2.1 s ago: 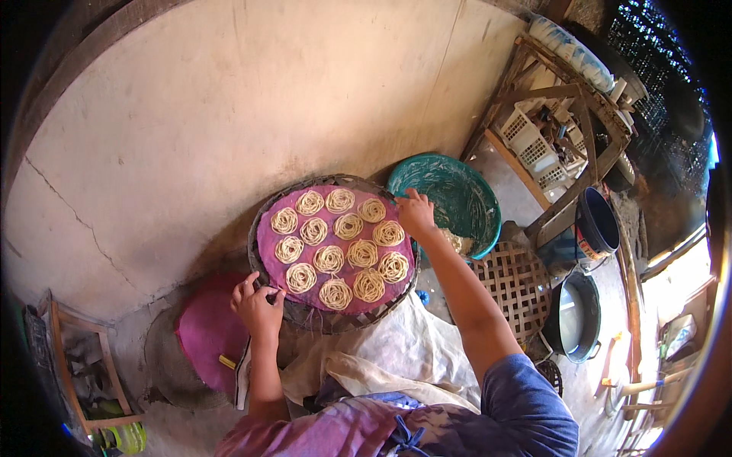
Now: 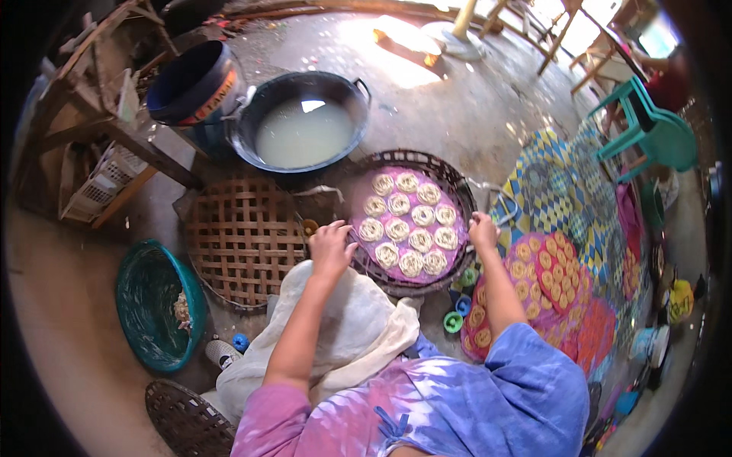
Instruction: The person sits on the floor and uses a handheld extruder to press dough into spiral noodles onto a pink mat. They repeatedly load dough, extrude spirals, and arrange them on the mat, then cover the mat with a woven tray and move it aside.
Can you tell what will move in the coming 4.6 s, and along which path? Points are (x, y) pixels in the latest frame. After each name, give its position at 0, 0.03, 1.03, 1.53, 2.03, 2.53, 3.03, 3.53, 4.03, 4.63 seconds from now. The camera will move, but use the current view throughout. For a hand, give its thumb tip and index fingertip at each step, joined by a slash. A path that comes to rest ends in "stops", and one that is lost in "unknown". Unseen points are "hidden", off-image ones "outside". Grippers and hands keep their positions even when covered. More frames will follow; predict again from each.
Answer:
small green plastic cup: (453, 322) (453, 322) (438, 316) (363, 258) (364, 251) stops
small green plastic cup: (469, 276) (469, 276) (439, 314) (365, 254) (397, 166) (392, 161) stops
small blue plastic cup: (464, 305) (464, 305) (441, 312) (365, 251) (401, 163) (432, 187) (467, 206) (457, 197) stops
light brown woven bamboo tray: (245, 240) (245, 240) (245, 240) (245, 240) (245, 240) (245, 240) (245, 240) (245, 240) (245, 240) (232, 231)
left hand: (353, 245)/(348, 230) (350, 255)/(345, 239) (354, 338)/(361, 332) (353, 339)/(360, 332) (355, 340)/(362, 335) (352, 343)/(360, 337) (351, 343)/(359, 336) (353, 342)/(361, 335) (358, 338)/(365, 328) (322, 361)/(322, 353)
right hand: (470, 223)/(472, 220) (474, 230)/(475, 227) (443, 306)/(439, 301) (375, 245)/(373, 236) (410, 168)/(413, 165) (437, 189)/(442, 191) (473, 209)/(475, 211) (467, 201)/(471, 204) (280, 240)/(278, 228) (244, 232)/(233, 216)

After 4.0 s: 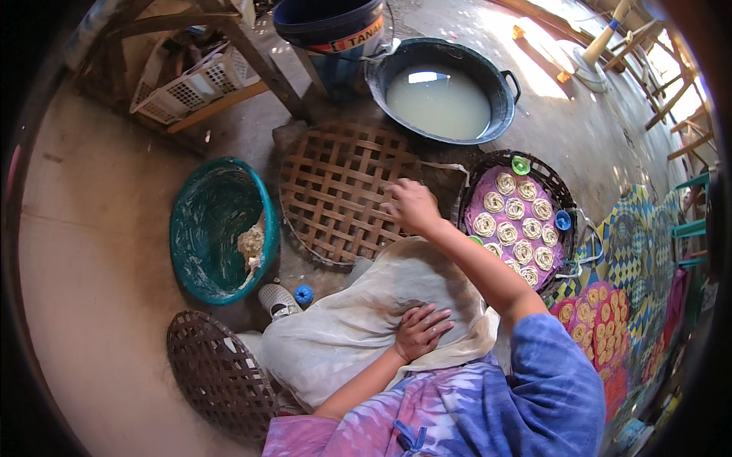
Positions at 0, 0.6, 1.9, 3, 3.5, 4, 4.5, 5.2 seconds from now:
light brown woven bamboo tray: (349, 192) (342, 178) (516, 228) (520, 229) (519, 229) (517, 228) (517, 227) (521, 237)
left hand: (439, 330)/(453, 322) (391, 341)/(396, 334) (393, 329)/(394, 324) (356, 330)/(358, 323) (359, 329)/(362, 322) (344, 322)/(346, 315) (341, 329)/(344, 323) (346, 327)/(348, 322)
right hand: (394, 204)/(395, 191) (354, 183)/(347, 162) (515, 240)/(534, 231) (542, 265)/(548, 264) (515, 230)/(520, 227) (543, 262)/(550, 254) (537, 268)/(548, 261) (526, 265)/(531, 260)

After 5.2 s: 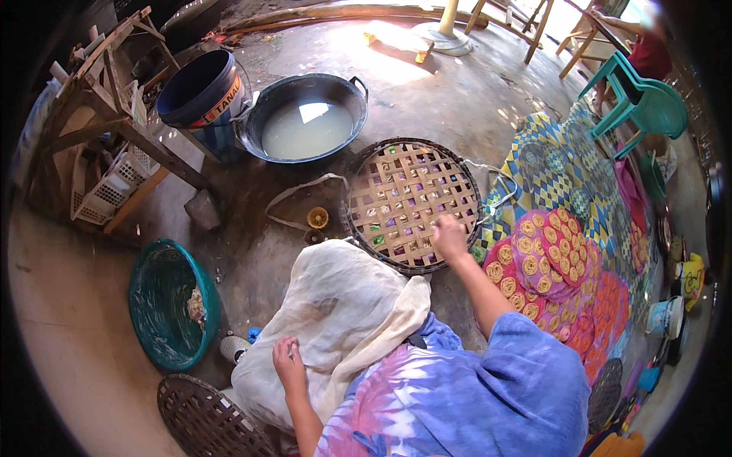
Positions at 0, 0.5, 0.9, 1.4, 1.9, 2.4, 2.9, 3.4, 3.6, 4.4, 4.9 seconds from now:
large white cloth: (337, 320) (337, 320) (321, 336) (322, 345) (315, 346) (320, 397) (331, 390) (333, 407) (333, 405) (326, 397) (322, 413)
left hand: (295, 346)/(294, 342) (272, 383)/(256, 378) (294, 415)/(287, 416) (309, 426)/(303, 421) (307, 443)/(306, 438) outside outside outside outside outside/(287, 454) outside
right hand: (433, 230)/(437, 224) (321, 267)/(317, 249) (322, 259)/(316, 243) (305, 258)/(304, 245) (296, 264)/(293, 248) (258, 320)/(245, 298) (254, 325)/(255, 314) (248, 353)/(249, 338) (240, 366)/(246, 346) (237, 354)/(240, 344) (261, 389)/(247, 375)

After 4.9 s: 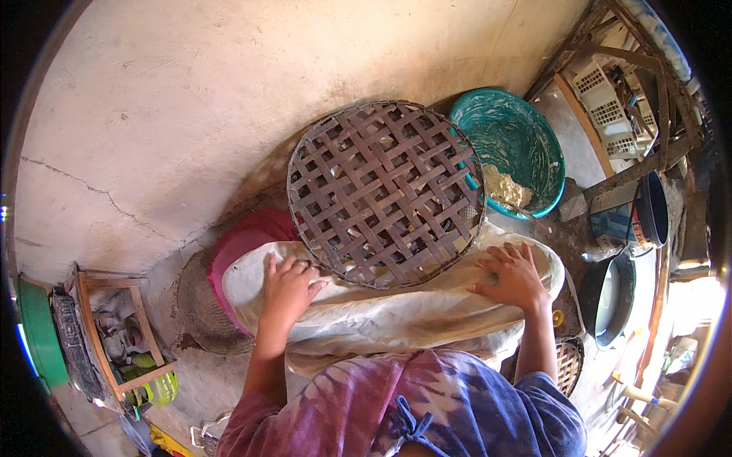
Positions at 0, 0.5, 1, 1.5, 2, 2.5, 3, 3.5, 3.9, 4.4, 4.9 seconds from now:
large white cloth: (395, 311) (400, 307) (402, 327) (402, 349) (419, 315) (291, 318) stops
wooden extruder with brass barrel: (274, 312) (274, 312) (274, 312) (274, 312) (274, 312) (274, 312) (274, 312) (269, 320) (215, 322) (529, 202) (605, 213)
wooden extruder plunger: hidden hidden hidden hidden hidden hidden hidden hidden (222, 320) (535, 212) (610, 220)
empty pink mesh mat: (238, 254) (238, 254) (238, 254) (238, 254) (238, 254) (238, 254) (238, 254) (238, 254) (238, 254) (266, 258) (272, 252)
left hand: (320, 281)/(311, 273) (299, 256)/(296, 252) (380, 266)/(366, 269) (384, 304)/(370, 303) (371, 293)/(372, 293) (318, 231)/(333, 228) (267, 251)/(267, 243) (294, 316)/(280, 301) (244, 325)/(226, 310) (237, 268)/(223, 284) (239, 262)/(234, 266)
right hand: (478, 283)/(482, 260) (464, 260)/(468, 249) (430, 264)/(447, 234) (427, 295)/(451, 263) (464, 243)/(461, 235) (473, 214)/(461, 211) (506, 207)/(493, 201) (549, 179)/(534, 171) (345, 308)/(329, 262) (495, 265)/(515, 236) (567, 248)/(581, 230)

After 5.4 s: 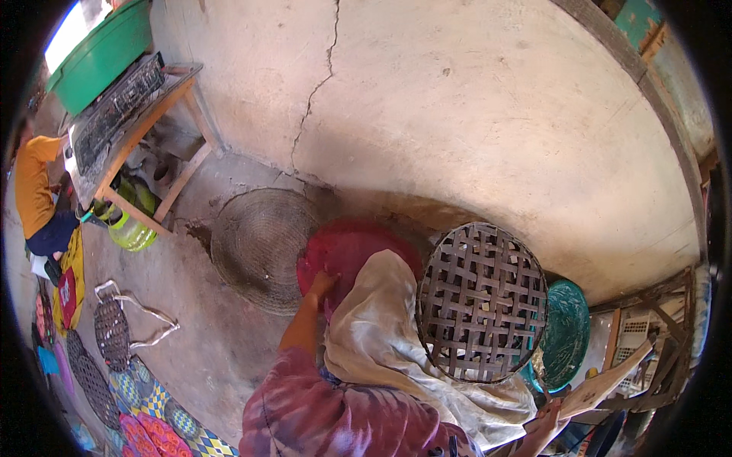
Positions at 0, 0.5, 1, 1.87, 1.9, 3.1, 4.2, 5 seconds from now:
wooden extruder with brass barrel: (595, 386) (591, 383) (593, 378) hidden hidden (579, 386) (563, 416) (468, 392)
wooden extruder plunger: (595, 391) (592, 387) (595, 382) hidden hidden (579, 392) (561, 418) (459, 392)
empty pink mesh mat: (341, 272) hidden hidden (246, 274) (246, 274) hidden hidden hidden
red mesh mat: (357, 251) (357, 254) (363, 254) (301, 242) (303, 241) (298, 233) (492, 271) (487, 310)
stack of red mesh mats: (357, 254) (359, 257) (366, 256) (299, 249) (301, 248) (284, 258) stops
left hand: (333, 273)/(326, 267) (333, 260)/(315, 249) (326, 252)/(320, 239) (319, 293)/(320, 287) (314, 286)/(317, 281) (331, 255)/(327, 246) (489, 190)/(487, 174) (455, 400)/(479, 380)
right hand: (558, 399)/(568, 391) (556, 397)/(565, 389) (567, 386)/(576, 380) unknown

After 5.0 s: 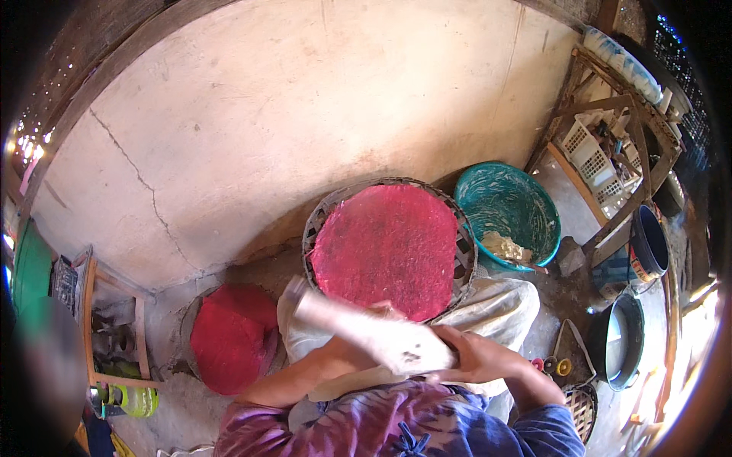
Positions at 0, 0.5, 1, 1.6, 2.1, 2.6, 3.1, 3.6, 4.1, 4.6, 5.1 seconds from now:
wooden extruder with brass barrel: (395, 340) (410, 341) (391, 243) (292, 198) (313, 191) (310, 192) (313, 189) (416, 163) (362, 176) (339, 188) (361, 186)
wooden extruder plunger: (400, 345) (382, 330) (471, 247) (388, 198) (381, 220) (375, 219) (377, 220) hidden hidden hidden hidden
metal spoon: (528, 266) (528, 266) (528, 266) (528, 266) (528, 266) (518, 257) (519, 221) (504, 229) (511, 224) (505, 230) (505, 236)
lump of pale dough: (507, 248) (507, 248) (507, 248) (507, 248) (507, 248) (507, 248) (501, 250) (494, 255) stops
left hand: (403, 353)/(412, 321) (415, 347)/(418, 339) (376, 256)/(379, 242) (304, 191)/(318, 184) (348, 199)/(341, 183) (340, 191)/(323, 178) (339, 187)/(337, 185) (431, 176)/(419, 143) (384, 189)/(368, 156) (351, 194)/(342, 157) (369, 199)/(363, 169)
right hand: (434, 378)/(431, 338) (400, 294)/(376, 278) (468, 142)/(470, 130) (458, 215)/(454, 204) (465, 231)/(467, 227) (517, 277)/(518, 278) (527, 241)/(528, 243) (503, 254)/(503, 258) (510, 245)/(511, 249) (503, 249)/(503, 251) (501, 249)/(503, 255)

